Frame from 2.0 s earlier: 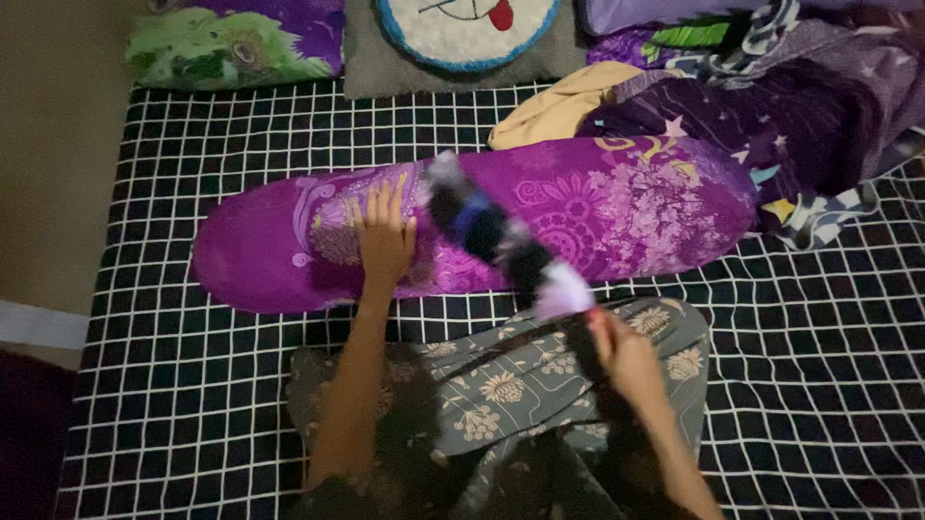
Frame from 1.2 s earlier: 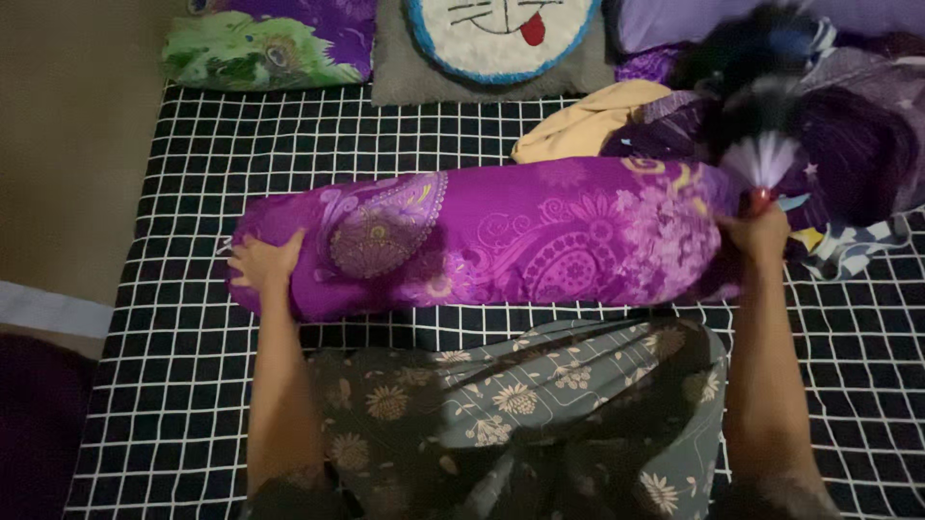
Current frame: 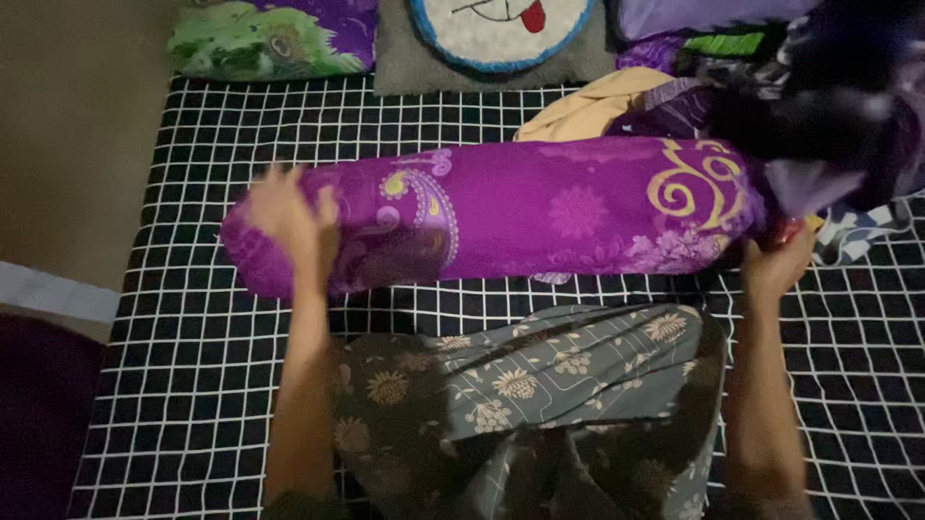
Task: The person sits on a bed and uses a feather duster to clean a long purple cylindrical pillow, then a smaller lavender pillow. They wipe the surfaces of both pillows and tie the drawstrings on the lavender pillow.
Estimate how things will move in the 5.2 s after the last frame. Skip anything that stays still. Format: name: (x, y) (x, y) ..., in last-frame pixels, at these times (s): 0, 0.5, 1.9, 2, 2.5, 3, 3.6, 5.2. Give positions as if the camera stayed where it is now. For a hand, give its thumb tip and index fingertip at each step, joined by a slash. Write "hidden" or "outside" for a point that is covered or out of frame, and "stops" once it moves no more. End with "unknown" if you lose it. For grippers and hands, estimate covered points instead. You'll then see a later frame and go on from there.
feather duster with red handle: (827, 130) (574, 221) (742, 216) (660, 207) (595, 214) (503, 201) (410, 223) (389, 194)
left hand: (324, 187)/(300, 174) (410, 206)/(395, 181) (416, 224)/(399, 194) (416, 226)/(399, 197) (297, 235)/(267, 219) (318, 252)/(307, 245) (456, 315)/(461, 307) (413, 308)/(414, 304)
right hand: (751, 234)/(782, 224) (637, 293)/(633, 288) (692, 293)/(690, 291) (625, 300)/(610, 297) (566, 302)/(567, 291) (479, 303)/(472, 300) (451, 334)/(456, 292) (440, 336)/(438, 308)

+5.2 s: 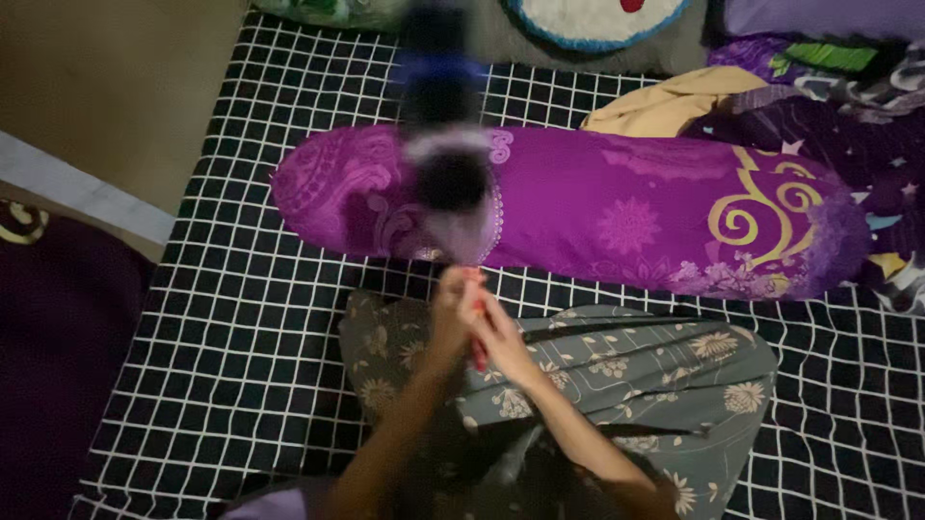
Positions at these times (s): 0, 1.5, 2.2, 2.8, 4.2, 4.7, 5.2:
feather duster with red handle: (451, 166) (385, 222) (689, 185) (895, 79) (851, 127) (841, 213) (781, 222)
left hand: (457, 285)/(459, 281) (301, 241)/(309, 238) (385, 179)/(355, 158) (330, 164)/(294, 166) (391, 173)/(370, 150) (391, 168)/(372, 145) (435, 192)/(412, 160)
right hand: (481, 316)/(482, 288) (469, 301)/(465, 290) (681, 295)/(670, 295) (805, 190)/(836, 194) (743, 245)/(753, 245) (761, 303)/(758, 300) (755, 329)/(754, 331)

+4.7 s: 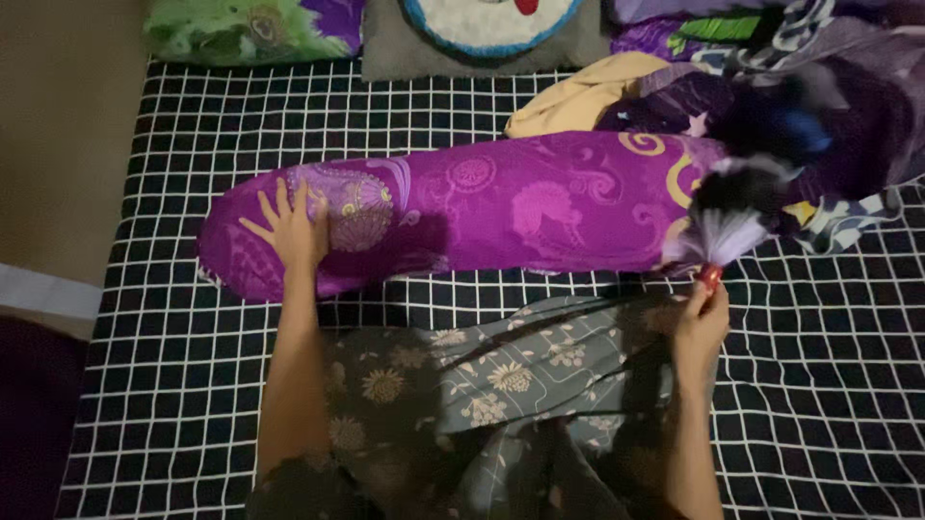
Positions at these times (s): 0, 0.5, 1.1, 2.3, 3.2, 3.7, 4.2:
feather duster with red handle: (749, 185) (702, 200) (452, 231) (448, 179) (598, 192) (763, 175) (754, 157)
left hand: (324, 202)/(301, 182) (372, 220)/(343, 192) (324, 222)/(291, 203) (347, 254)/(325, 228) (336, 252)/(312, 226) (337, 253)/(313, 228) (339, 255)/(306, 232)
right hand: (695, 280)/(694, 276) (696, 303)/(697, 305) (516, 328)/(518, 308) (516, 328)/(525, 292) (637, 310)/(652, 279) (738, 315)/(765, 291) (676, 319)/(709, 293)

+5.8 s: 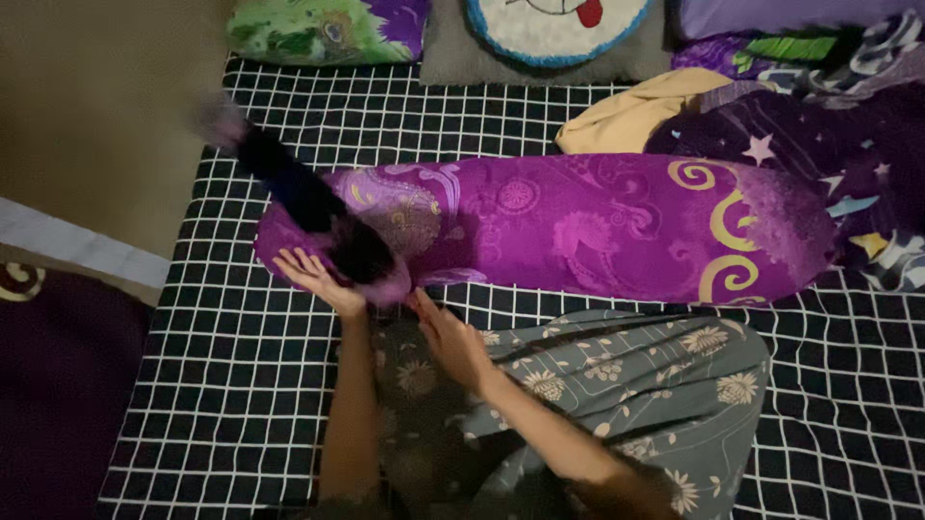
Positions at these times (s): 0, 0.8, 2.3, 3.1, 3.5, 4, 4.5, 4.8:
long purple bolster pillow: (542, 225) (543, 219) (499, 218) stops
feather duster with red handle: (332, 228) (754, 178) (786, 142) (824, 115) (710, 122) (635, 166) (788, 122) (728, 128)
left hand: (320, 271)/(278, 257) (373, 230)/(357, 203) (562, 206)/(546, 173) (566, 219)/(549, 183) (565, 217)/(551, 185) (564, 222)/(548, 186) (566, 220)/(548, 187) (573, 228)/(550, 187)
right hand: (428, 320)/(424, 285) (730, 284)/(734, 284) (769, 273)/(767, 257) (758, 272)/(755, 257) (718, 268)/(725, 248) (709, 273)/(717, 256) (741, 266)/(744, 252) (740, 270)/(742, 258)

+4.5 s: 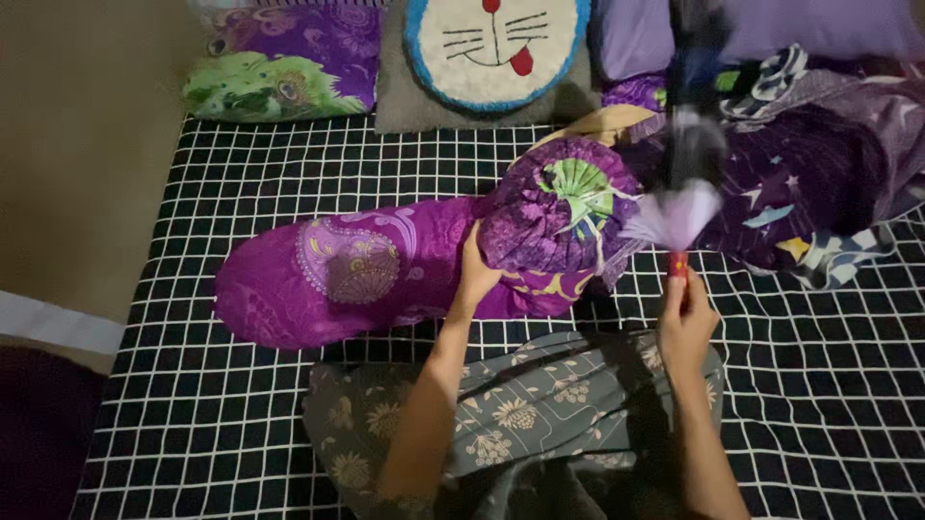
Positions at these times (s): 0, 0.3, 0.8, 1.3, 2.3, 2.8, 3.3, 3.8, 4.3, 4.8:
long purple bolster pillow: (448, 256) (453, 256) (486, 254) (490, 255) (492, 215) (487, 251) (479, 257) stops
feather duster with red handle: (694, 152) (647, 159) (505, 256) (817, 160) (860, 154) (685, 161) (503, 247) (515, 245) (527, 228) (503, 227)
left hand: (516, 250)/(496, 219) (523, 256)/(498, 219) (382, 243)/(368, 225) (289, 243)/(249, 237) (235, 308)/(230, 306) (340, 229)/(322, 210) (349, 260)/(345, 262) (348, 255)/(340, 275) (358, 262)/(339, 255) (359, 267)/(336, 254)
right hand: (673, 281)/(675, 268) (673, 285)/(674, 274) (612, 335)/(620, 317) (754, 270)/(763, 287) (768, 227)/(789, 211) (727, 265)/(733, 264) (584, 327)/(588, 310) (602, 342)/(606, 318) (607, 333)/(611, 304) (571, 324)/(577, 298)

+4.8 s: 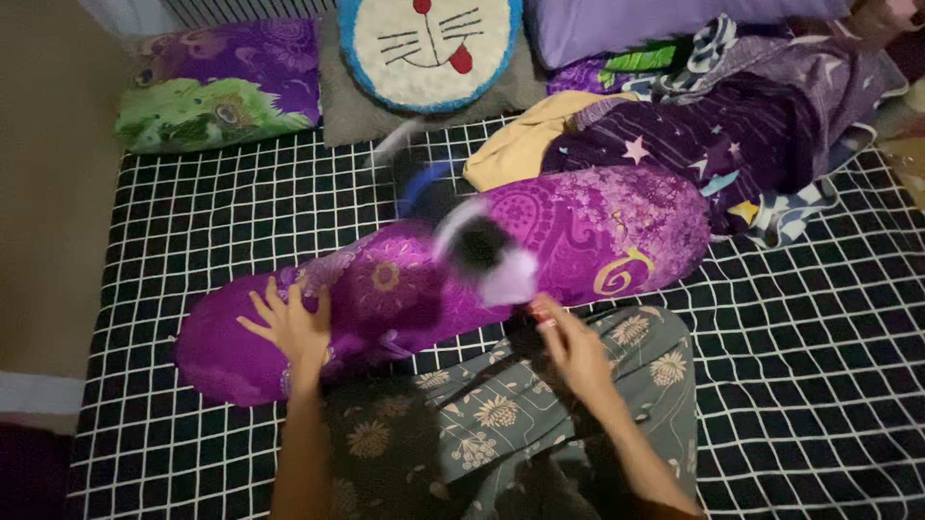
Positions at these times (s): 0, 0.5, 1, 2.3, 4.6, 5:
feather duster with red handle: (465, 235) (413, 272) (406, 282) (306, 312) (272, 332) (259, 375)
left hand: (326, 292)/(302, 282) (329, 294)/(302, 284) (325, 293)/(297, 283) (167, 317)/(128, 307) (232, 327)/(185, 334) (152, 366)/(124, 378)
right hand: (544, 324)/(547, 297) (503, 340)/(500, 313) (496, 344)/(492, 318) (360, 390)/(344, 357) (373, 373)/(366, 369) (366, 375)/(351, 361)

